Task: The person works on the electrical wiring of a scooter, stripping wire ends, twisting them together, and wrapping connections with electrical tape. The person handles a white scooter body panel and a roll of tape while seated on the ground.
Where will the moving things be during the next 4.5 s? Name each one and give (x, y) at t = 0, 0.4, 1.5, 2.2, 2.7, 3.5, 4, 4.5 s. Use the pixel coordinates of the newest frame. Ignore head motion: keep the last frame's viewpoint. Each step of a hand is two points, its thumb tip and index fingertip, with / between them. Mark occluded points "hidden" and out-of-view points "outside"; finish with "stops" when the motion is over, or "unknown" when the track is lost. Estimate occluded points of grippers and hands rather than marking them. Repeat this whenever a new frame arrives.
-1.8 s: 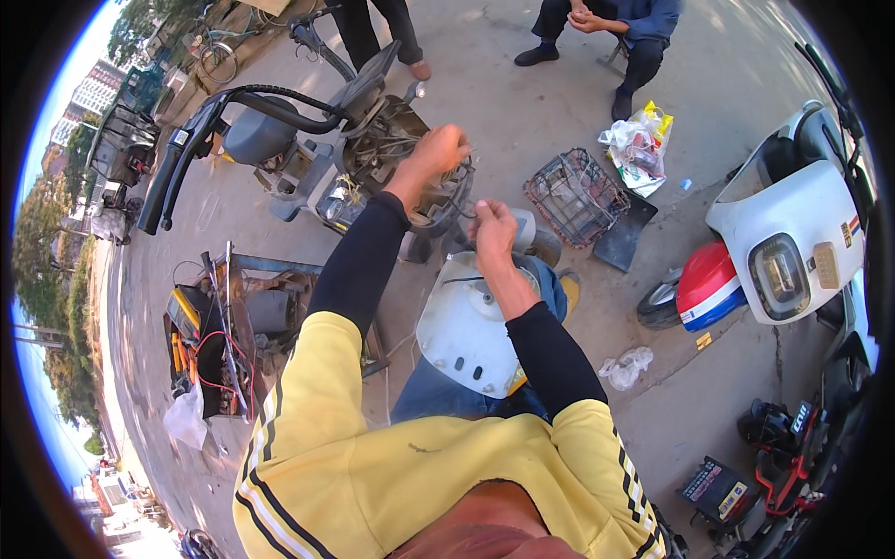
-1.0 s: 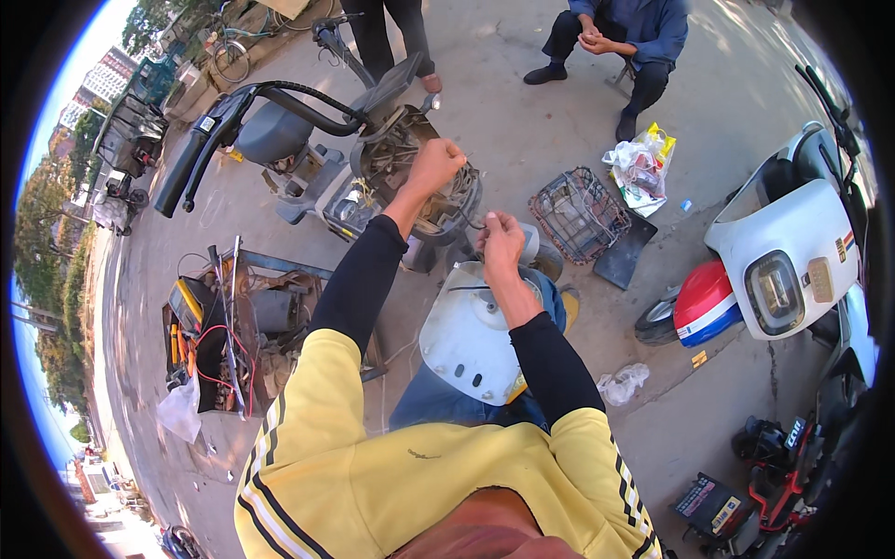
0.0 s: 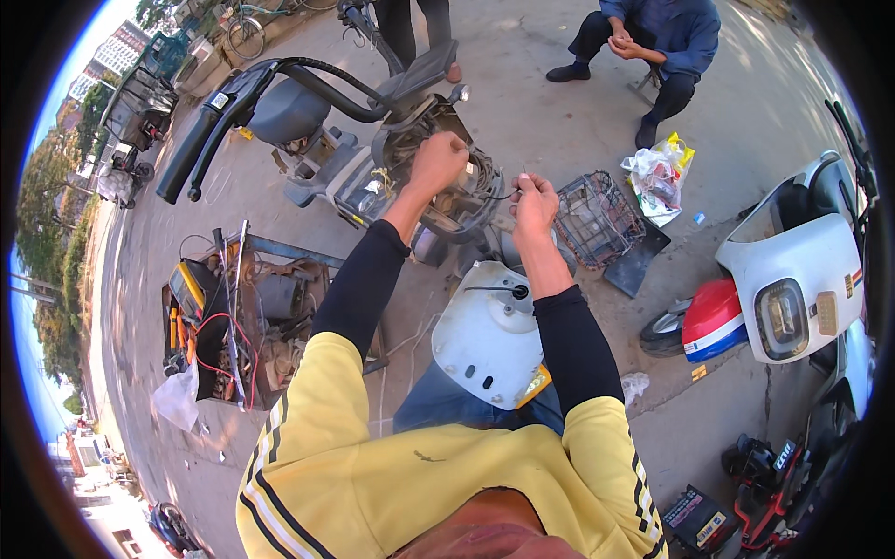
scooter wire bundle: (488, 193) (477, 191) (479, 178) (478, 177) (481, 178) (480, 177) (480, 173) (484, 169)
left hand: (462, 154)/(459, 150) (445, 173)/(440, 173) (453, 180)/(447, 172) (444, 200)/(437, 180) (430, 190)/(431, 172) (434, 198)/(433, 183) (455, 182)/(451, 167) (481, 157)/(475, 155)
right hand: (519, 175)/(522, 175) (495, 180)/(497, 179) (499, 160)/(500, 179) (486, 159)/(493, 174) (496, 169)/(499, 179) (493, 170)/(495, 176) (488, 169)/(493, 165) (491, 171)/(497, 164)

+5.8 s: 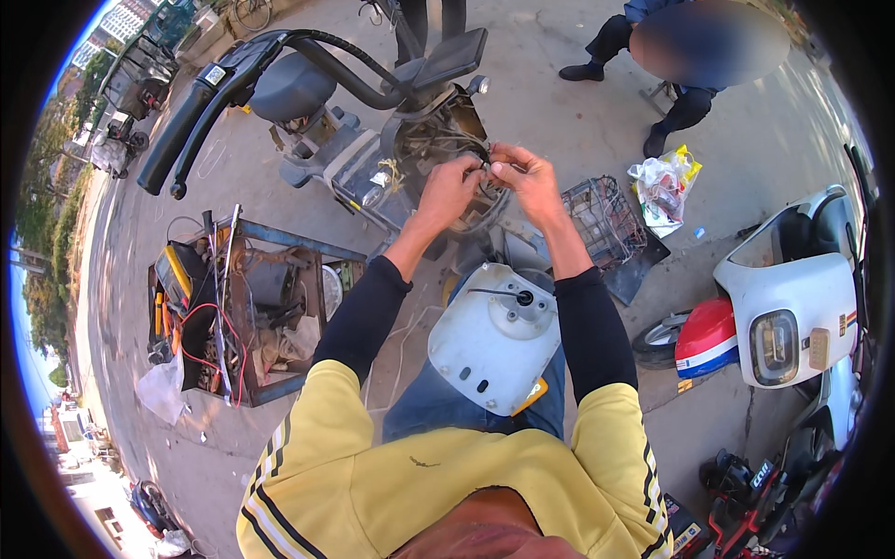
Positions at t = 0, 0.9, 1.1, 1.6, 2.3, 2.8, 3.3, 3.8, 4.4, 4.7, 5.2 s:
scooter wire bundle: (487, 164) (498, 182) (502, 184) (499, 183) (493, 159) stops
left hand: (480, 173)/(478, 170) (485, 200)/(491, 204) (487, 203)/(494, 206) (452, 179)/(454, 172) (469, 156)/(469, 156) (479, 163)/(478, 159) (480, 158)/(478, 154) (486, 153)/(480, 159) (481, 151)/(484, 158) (477, 151)/(482, 158) (485, 134)/(485, 139)
right hand: (497, 162)/(492, 149) (519, 187)/(514, 179) (521, 187)/(517, 179) (523, 185)/(519, 177) (504, 159)/(508, 149) (494, 162)/(494, 157) (489, 158)/(489, 157) (483, 165)/(486, 163) (490, 157)/(489, 158) stops

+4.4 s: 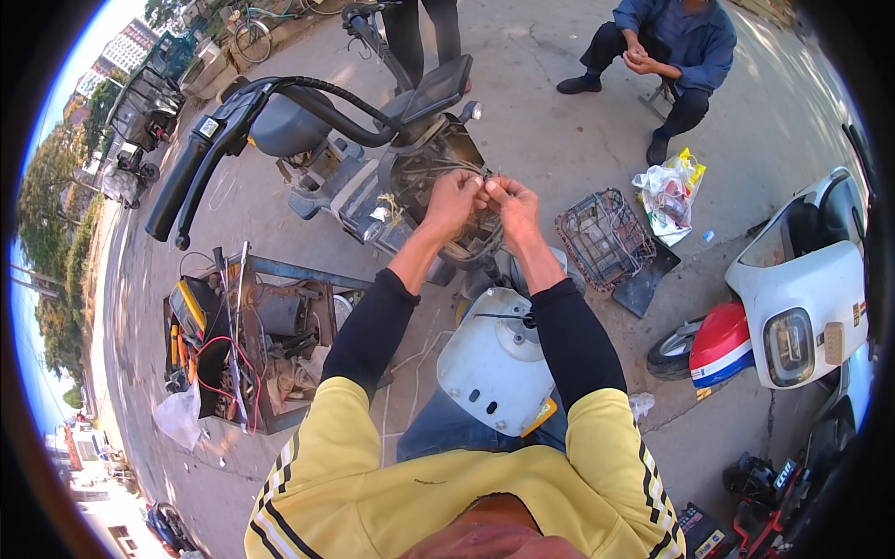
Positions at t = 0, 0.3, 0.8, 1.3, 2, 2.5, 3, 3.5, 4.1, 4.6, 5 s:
scooter wire bundle: (485, 180) (485, 181) (485, 179) (486, 181) (497, 189) (504, 198) (500, 193) (499, 186) (496, 184) stops
left hand: (478, 177)/(481, 184) (474, 178)/(479, 184) (480, 160)/(481, 164) (482, 180)/(479, 185) (501, 178)/(506, 173) (495, 179)/(492, 175) (492, 185)/(489, 181) (494, 188)/(493, 182) (490, 182)/(488, 178) (488, 181)/(488, 187) (484, 187)/(486, 176)
right hand: (488, 182)/(487, 183) (490, 182)/(488, 182) (492, 185)/(487, 185) (493, 184)/(489, 184) (496, 198)/(494, 197) (519, 191)/(516, 192) (502, 193)/(504, 193) (504, 188)/(506, 186) (503, 185)/(500, 181) stops

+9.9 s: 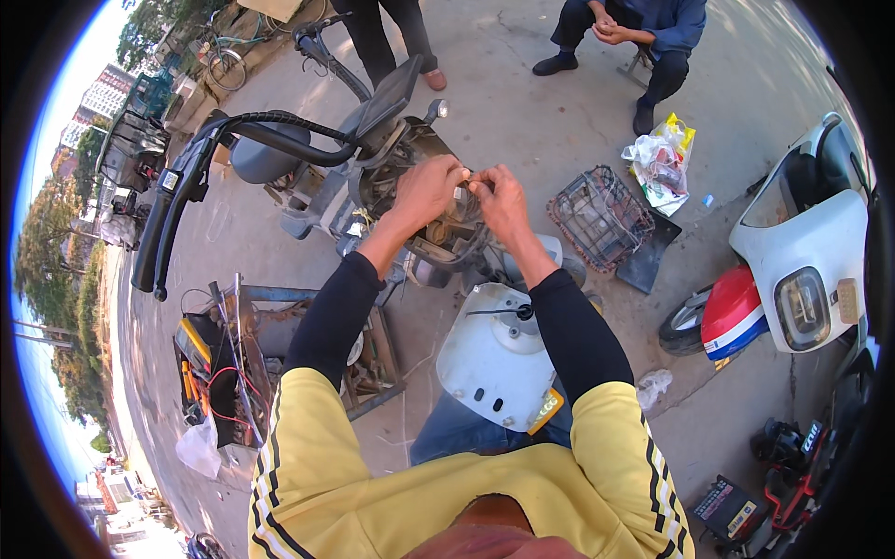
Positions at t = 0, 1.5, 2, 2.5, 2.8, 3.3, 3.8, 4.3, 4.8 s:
left hand: (462, 174)/(456, 171) (467, 161)/(460, 173) (472, 178)/(468, 179) (471, 188)/(468, 188) (473, 192)/(469, 193) stops

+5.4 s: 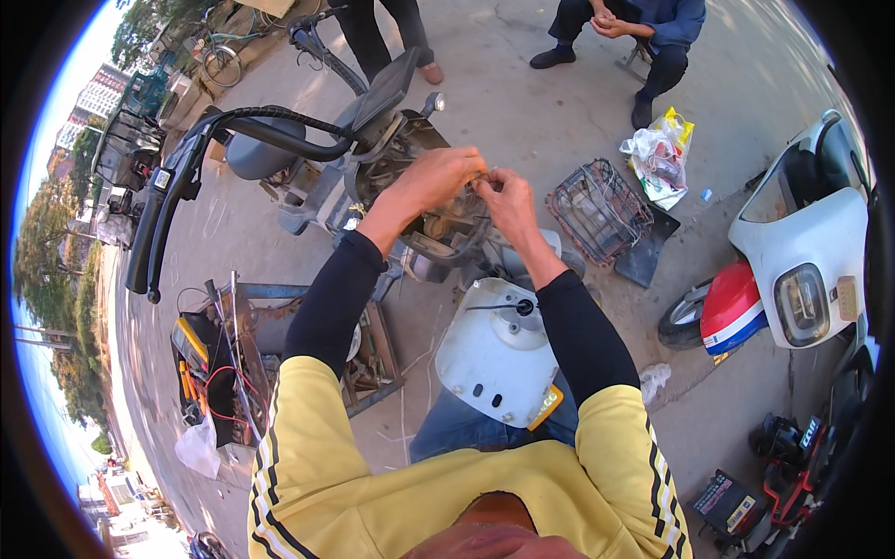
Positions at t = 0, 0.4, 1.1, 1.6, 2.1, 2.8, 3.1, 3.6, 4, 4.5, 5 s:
left hand: (471, 176)/(477, 171) (469, 175)/(468, 171) (466, 180)/(464, 174) (465, 182)/(463, 177) (461, 182)/(460, 188) (468, 183)/(469, 178) (471, 183)/(466, 194) (466, 185)/(471, 177) (464, 182)/(464, 179) stops

